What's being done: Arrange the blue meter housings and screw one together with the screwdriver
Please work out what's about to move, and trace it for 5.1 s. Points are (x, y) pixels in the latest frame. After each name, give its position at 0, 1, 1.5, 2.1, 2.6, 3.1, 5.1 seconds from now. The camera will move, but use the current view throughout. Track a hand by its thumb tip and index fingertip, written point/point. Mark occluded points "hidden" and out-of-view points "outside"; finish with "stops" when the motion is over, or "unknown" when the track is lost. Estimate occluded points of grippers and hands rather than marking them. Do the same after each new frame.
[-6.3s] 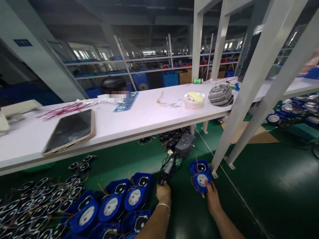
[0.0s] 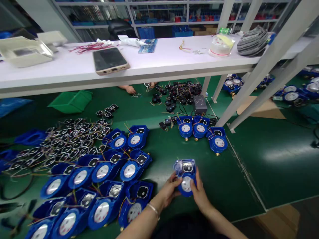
blue meter housing: (186, 178) (204, 157) stops
blue meter housing: (133, 167) (133, 167) (133, 167) (132, 174) (178, 162) (181, 159) (183, 145)
blue meter housing: (136, 204) (136, 204) (136, 204) (136, 204) (143, 206) (160, 145) (169, 129)
blue meter housing: (137, 137) (137, 137) (137, 137) (137, 137) (137, 137) (137, 137) (190, 194)
blue meter housing: (117, 140) (117, 140) (117, 140) (117, 140) (117, 140) (117, 140) (133, 140)
left hand: (181, 175)/(181, 173) (198, 149)/(195, 147) (189, 168)/(186, 161) (128, 198)/(123, 185) (139, 215)/(131, 207) (158, 148)/(157, 148) (133, 131)/(132, 132)
right hand: (193, 180)/(195, 170) (211, 154)/(210, 151) (215, 165)/(219, 164) (139, 170)/(139, 171) (184, 159)/(183, 160) (184, 164)/(184, 164) (196, 198)/(195, 195)

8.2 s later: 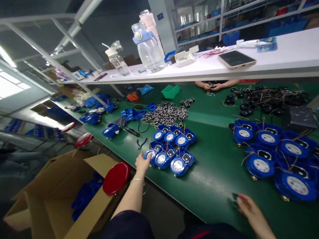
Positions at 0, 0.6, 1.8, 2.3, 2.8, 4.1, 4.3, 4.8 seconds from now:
blue meter housing: (181, 163) (185, 167) outside hidden hidden (315, 209) (315, 209) hidden
blue meter housing: (163, 157) (167, 160) (286, 201) (292, 219) (292, 219) (292, 219) (292, 219) hidden
blue meter housing: (151, 153) (156, 158) (252, 185) (259, 195) (257, 195) (257, 195) (257, 195) hidden
blue meter housing: (184, 139) (184, 139) (184, 139) (184, 139) (184, 139) (223, 153) (225, 152) (218, 147)
blue meter housing: (171, 136) (171, 136) (171, 136) (171, 136) (171, 136) (206, 141) (209, 140) (203, 138)
blue meter housing: (160, 134) (160, 134) (160, 134) (160, 134) (160, 134) (192, 132) (198, 127) (192, 130)
left hand: (151, 153)/(147, 152) (157, 154)/(159, 154) (260, 180)/(257, 178) (261, 187)/(256, 181) (177, 151)/(177, 150) (192, 131)/(193, 131) (198, 126)/(198, 126) (192, 128)/(192, 128)
right hand: (228, 194)/(228, 191) (185, 166)/(188, 165) outside unknown

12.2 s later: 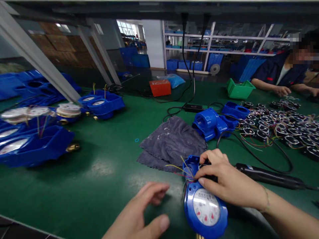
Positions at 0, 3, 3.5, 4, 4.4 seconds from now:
blue meter housing: (203, 202) (229, 203) (228, 204) (227, 206) (228, 208)
black electric screwdriver: (269, 177) hidden (281, 167) (292, 147) (301, 136)
left hand: (172, 212)/(170, 176) (253, 230)/(249, 219) unknown

